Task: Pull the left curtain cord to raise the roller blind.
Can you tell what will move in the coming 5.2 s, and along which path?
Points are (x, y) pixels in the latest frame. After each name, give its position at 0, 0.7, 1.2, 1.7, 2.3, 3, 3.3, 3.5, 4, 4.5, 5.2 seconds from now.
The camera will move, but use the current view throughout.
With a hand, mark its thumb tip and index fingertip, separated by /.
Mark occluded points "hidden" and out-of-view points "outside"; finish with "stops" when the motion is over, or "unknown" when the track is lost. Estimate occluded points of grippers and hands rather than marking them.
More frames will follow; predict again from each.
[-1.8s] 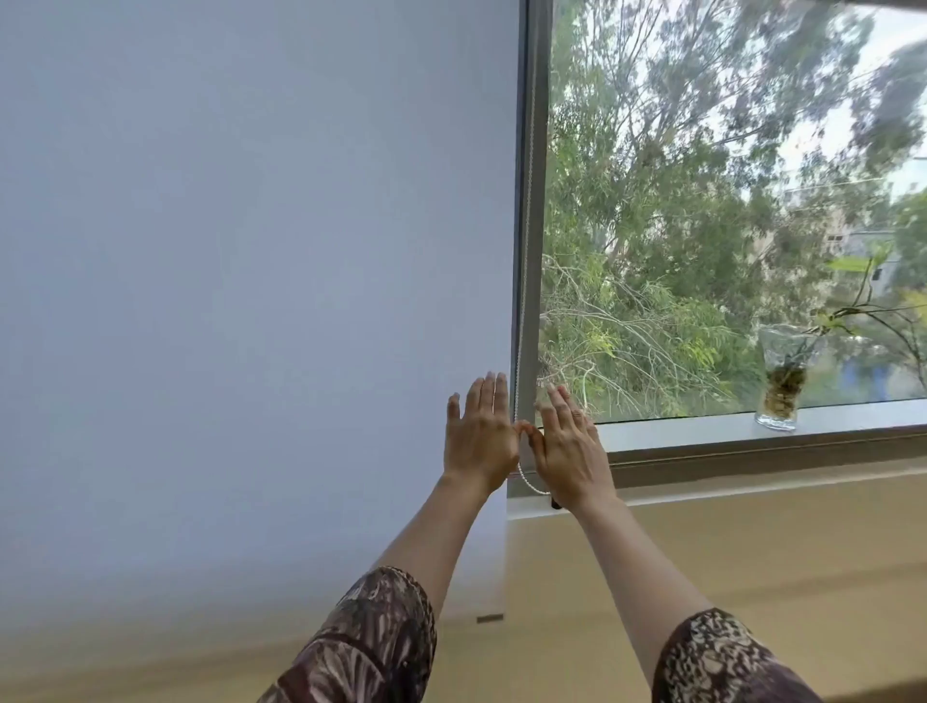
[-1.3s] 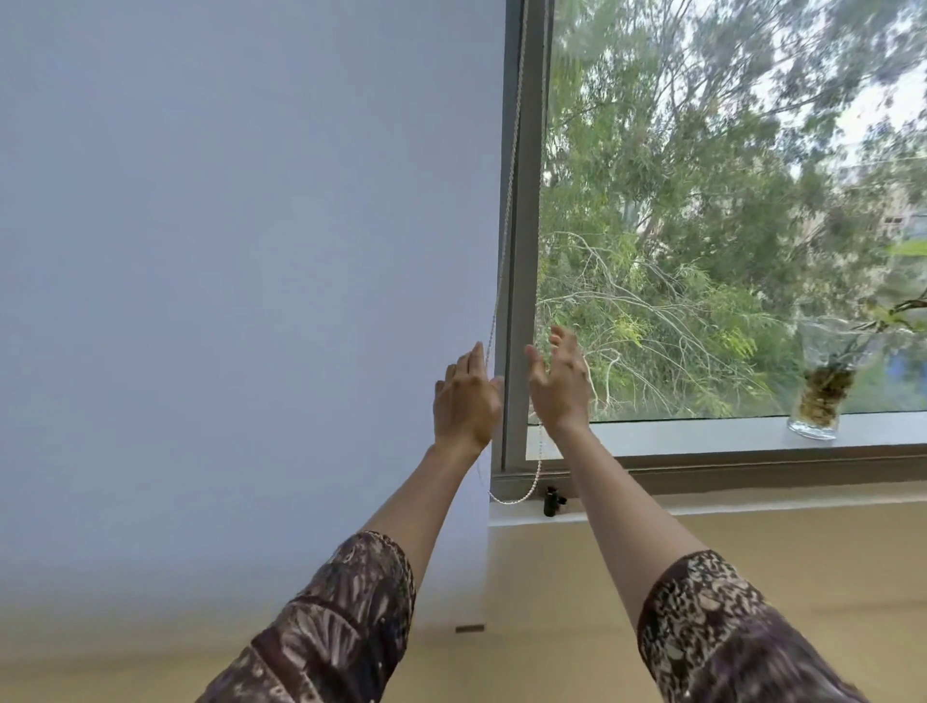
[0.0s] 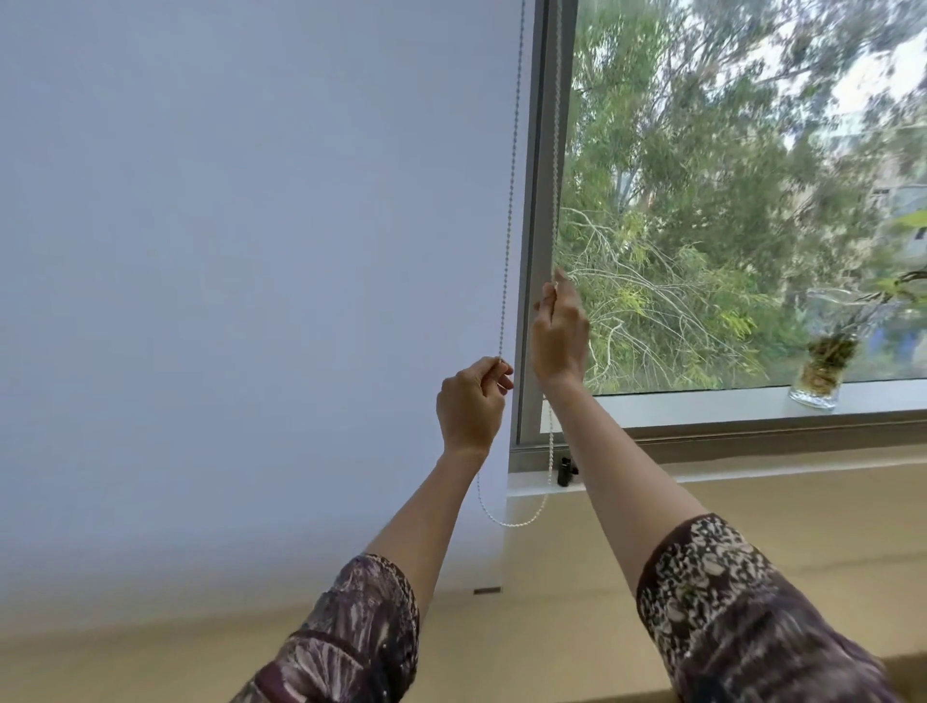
white beaded blind cord: (507, 290) (525, 267) (518, 282) (521, 277) (510, 265) (514, 253) (507, 264) (515, 261) (509, 241) (476, 227) (464, 186)
white roller blind: (261, 304) (248, 291) (249, 276) (263, 259) (264, 246) (263, 223) (262, 216) (263, 205) (259, 188) (203, 149) (38, 32)
left hand: (487, 367)/(508, 372) (498, 428)/(509, 428) (498, 325)/(506, 324) (511, 304)/(524, 310) (493, 391)/(510, 398) (474, 419)/(484, 405) (492, 336)/(503, 339) (506, 296)/(517, 301) (499, 323)/(506, 326) (471, 377)/(480, 378) (425, 285)/(448, 291)
right hand: (550, 286)/(547, 272) (518, 298)/(502, 310) (509, 383)/(506, 396) (509, 447)/(508, 466) (519, 269)/(505, 275) (513, 321)/(496, 332) (512, 367)/(497, 377) (512, 397)/(498, 405) (504, 432)/(492, 428) (483, 192)/(465, 198) (463, 262)/(435, 274)

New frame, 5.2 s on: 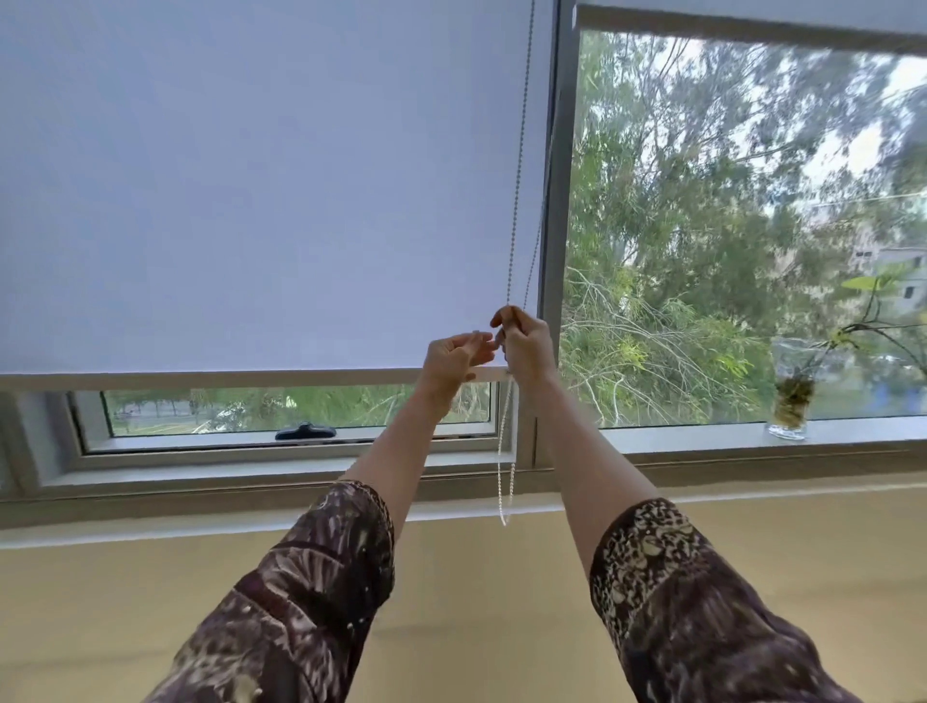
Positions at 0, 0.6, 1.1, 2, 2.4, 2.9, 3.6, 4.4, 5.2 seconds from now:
white beaded blind cord: (514, 275) (551, 243) (582, 209) (619, 185) (587, 192) (629, 233) (611, 247) (607, 236) (647, 246)
white roller blind: (271, 191) (220, 87) outside outside outside outside outside outside outside
left hand: (482, 333)/(496, 338) (543, 310)/(546, 311) (566, 407)/(567, 402) (612, 274)/(615, 270) (568, 347)/(572, 343) (609, 452)/(632, 452) (589, 361)/(611, 365) (600, 283)/(603, 282) (626, 474)/(639, 462)
right hand: (508, 318)/(490, 326) (543, 412)/(521, 429) (597, 246)/(566, 255) (594, 418)/(570, 433) (591, 475)/(572, 499) (636, 283)/(603, 296) (626, 432)/(596, 438) (608, 486)/(577, 510) (648, 237)/(615, 238)

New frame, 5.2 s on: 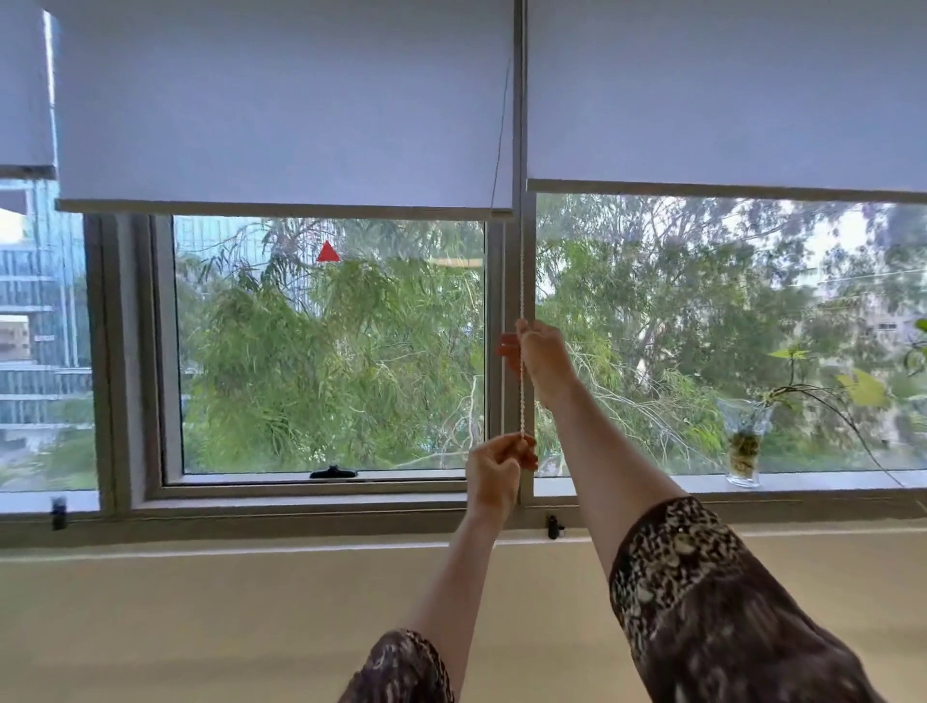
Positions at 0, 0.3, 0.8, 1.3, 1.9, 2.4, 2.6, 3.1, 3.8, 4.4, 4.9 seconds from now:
white beaded blind cord: (523, 333) (512, 333) (524, 330) (525, 333) (511, 329) (522, 312) (537, 333) (520, 311) (522, 309) (534, 305) (511, 286)
white roller blind: (284, 109) (281, 79) (292, 57) (316, 83) (289, 61) (289, 6) outside outside (277, 5) outside outside
left hand: (520, 451)/(529, 446) (525, 450)/(535, 446) (526, 341)/(537, 350) (522, 351)/(527, 349) (510, 435)/(519, 428) (537, 483)/(547, 485) (532, 449)/(536, 441) (522, 344)/(522, 340) (519, 432)/(530, 415) (530, 426)/(537, 424) (514, 357)/(517, 358)
right hand: (521, 329)/(510, 329) (525, 325)/(506, 328) (524, 431)/(509, 440) (520, 481)/(508, 494) (528, 341)/(515, 357) (535, 356)/(516, 364) (538, 389)/(523, 403) (517, 443)/(510, 463) (535, 364)/(516, 375) (541, 354)/(523, 360) (505, 456)/(494, 469)

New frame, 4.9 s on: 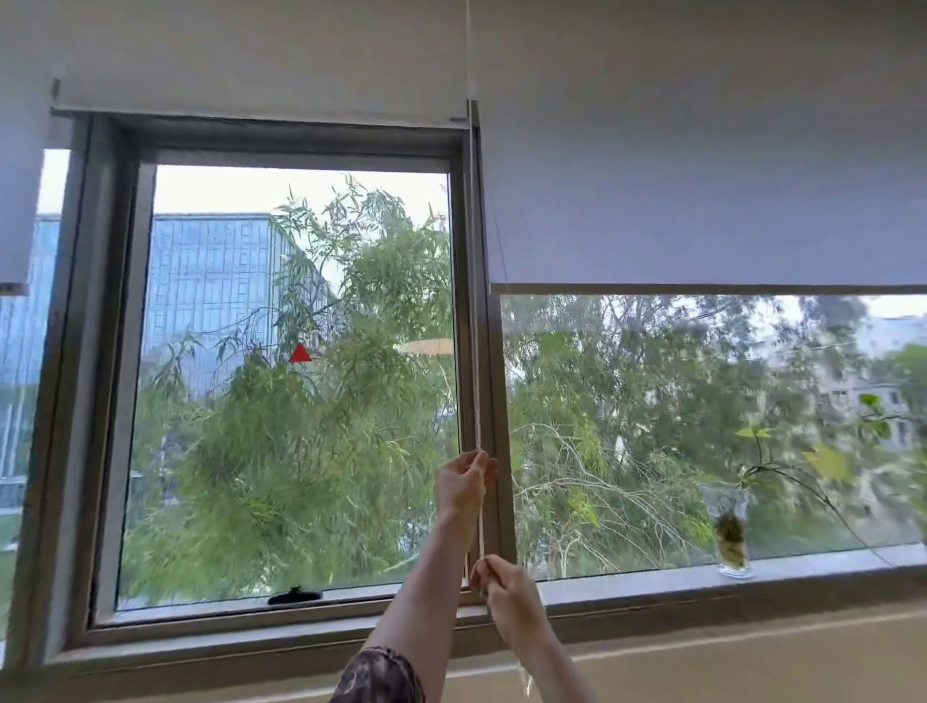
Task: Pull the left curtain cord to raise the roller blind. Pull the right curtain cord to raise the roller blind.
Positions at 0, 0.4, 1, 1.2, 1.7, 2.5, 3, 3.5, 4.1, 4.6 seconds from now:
white beaded blind cord: (478, 391) (481, 384) (479, 420) (488, 432) (496, 378) (495, 406) (482, 469) (489, 484) (479, 491) (486, 508)
white roller blind: (264, 61) (261, 42) (271, 87) (277, 93) (280, 25) (349, 110) hidden hidden hidden hidden
left hand: (485, 462)/(489, 463) (483, 528)/(493, 519) (524, 585)/(547, 579) (522, 558)/(539, 555) (507, 450)/(517, 452) (503, 518)/(510, 508) (482, 583)/(490, 579) (489, 622)/(494, 614) (470, 673)/(485, 668) (473, 663)/(483, 647)
right hand: (482, 574)/(470, 592) (501, 610)/(486, 616) (523, 503)/(508, 514) (526, 508)/(510, 520) (505, 564)/(494, 581) (529, 685)/outside (517, 646)/(506, 655) (489, 569)/(486, 569) (482, 622)/(478, 630) (491, 641)/(490, 648)

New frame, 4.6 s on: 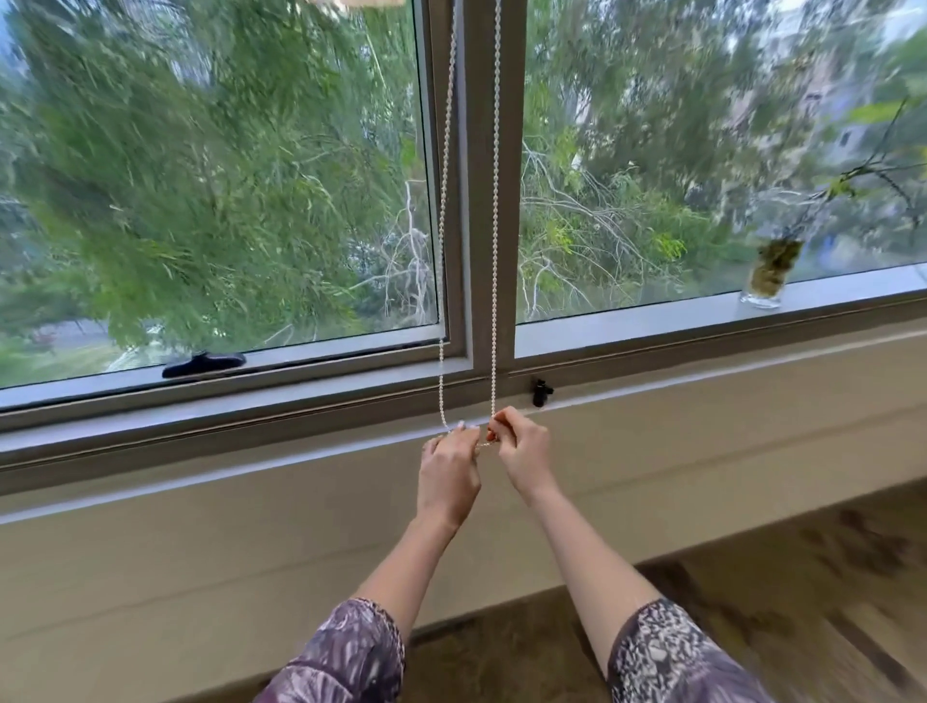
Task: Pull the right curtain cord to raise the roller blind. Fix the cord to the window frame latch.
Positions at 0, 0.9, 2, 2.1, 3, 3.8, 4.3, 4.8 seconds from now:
white beaded blind cord: (485, 239) (510, 236) (482, 249) (483, 247) (490, 240) (492, 249) (491, 245) (516, 247)
small black cord holder insert: (549, 390) hidden (553, 383) (553, 384) (512, 356) (507, 387) (511, 383) (534, 376)
left hand: (470, 450)/(482, 428) (507, 369)/(502, 365) (502, 383)/(500, 382) (504, 383)/(501, 383) (505, 381)/(504, 381) (511, 396)/(505, 390) (516, 397)/(510, 390) (534, 391)/(530, 382)
right hand: (496, 424)/(494, 432) (524, 373)/(517, 378) (556, 395)/(555, 392) (557, 395)/(557, 393) (512, 364)/(506, 351) (513, 392)/(499, 385) (518, 376)/(520, 363) (531, 385)/(534, 380)

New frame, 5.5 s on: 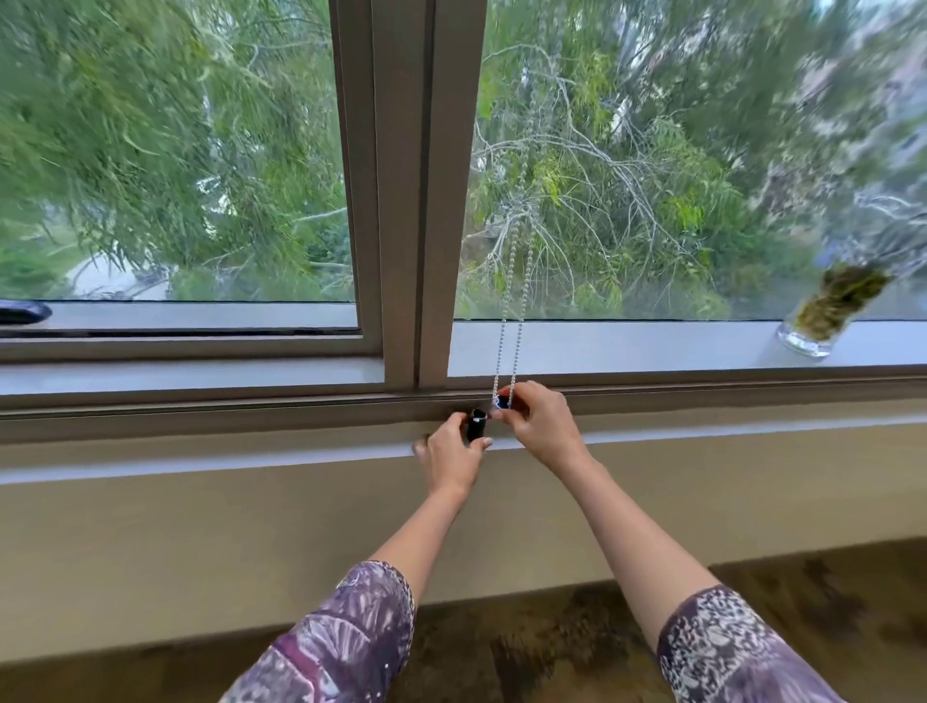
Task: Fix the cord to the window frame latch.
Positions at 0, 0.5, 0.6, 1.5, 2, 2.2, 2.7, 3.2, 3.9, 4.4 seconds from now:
white beaded blind cord: (521, 225) (512, 242) (504, 251) (431, 248) (425, 250) (423, 249) (430, 251) (426, 246) (438, 228) (405, 213)
small black cord holder insert: (504, 401) (493, 408) (481, 413) (414, 436) (410, 435) (408, 436) (414, 434) (405, 421) (403, 425) (404, 435)
black cylindrical cord holder: (475, 425) (466, 430) (452, 435) (398, 448) (395, 450) (395, 452) (398, 450) (392, 442) (391, 448) (389, 452)
left hand: (489, 437)/(471, 423) (477, 439)/(464, 424) (466, 446)/(457, 426) (391, 467)/(407, 447) (395, 465)/(406, 442) (395, 469)/(403, 442) (403, 459)/(409, 440) (396, 447)/(396, 433) (401, 452)/(406, 440) (401, 450)/(411, 445)
right hand: (495, 414)/(503, 405) (488, 421)/(493, 411) (479, 425)/(481, 414) (420, 449)/(410, 435) (415, 447)/(407, 433) (411, 450)/(404, 435) (416, 446)/(421, 441) (395, 435)/(407, 429) (394, 436)/(398, 425) (392, 441)/(393, 436)

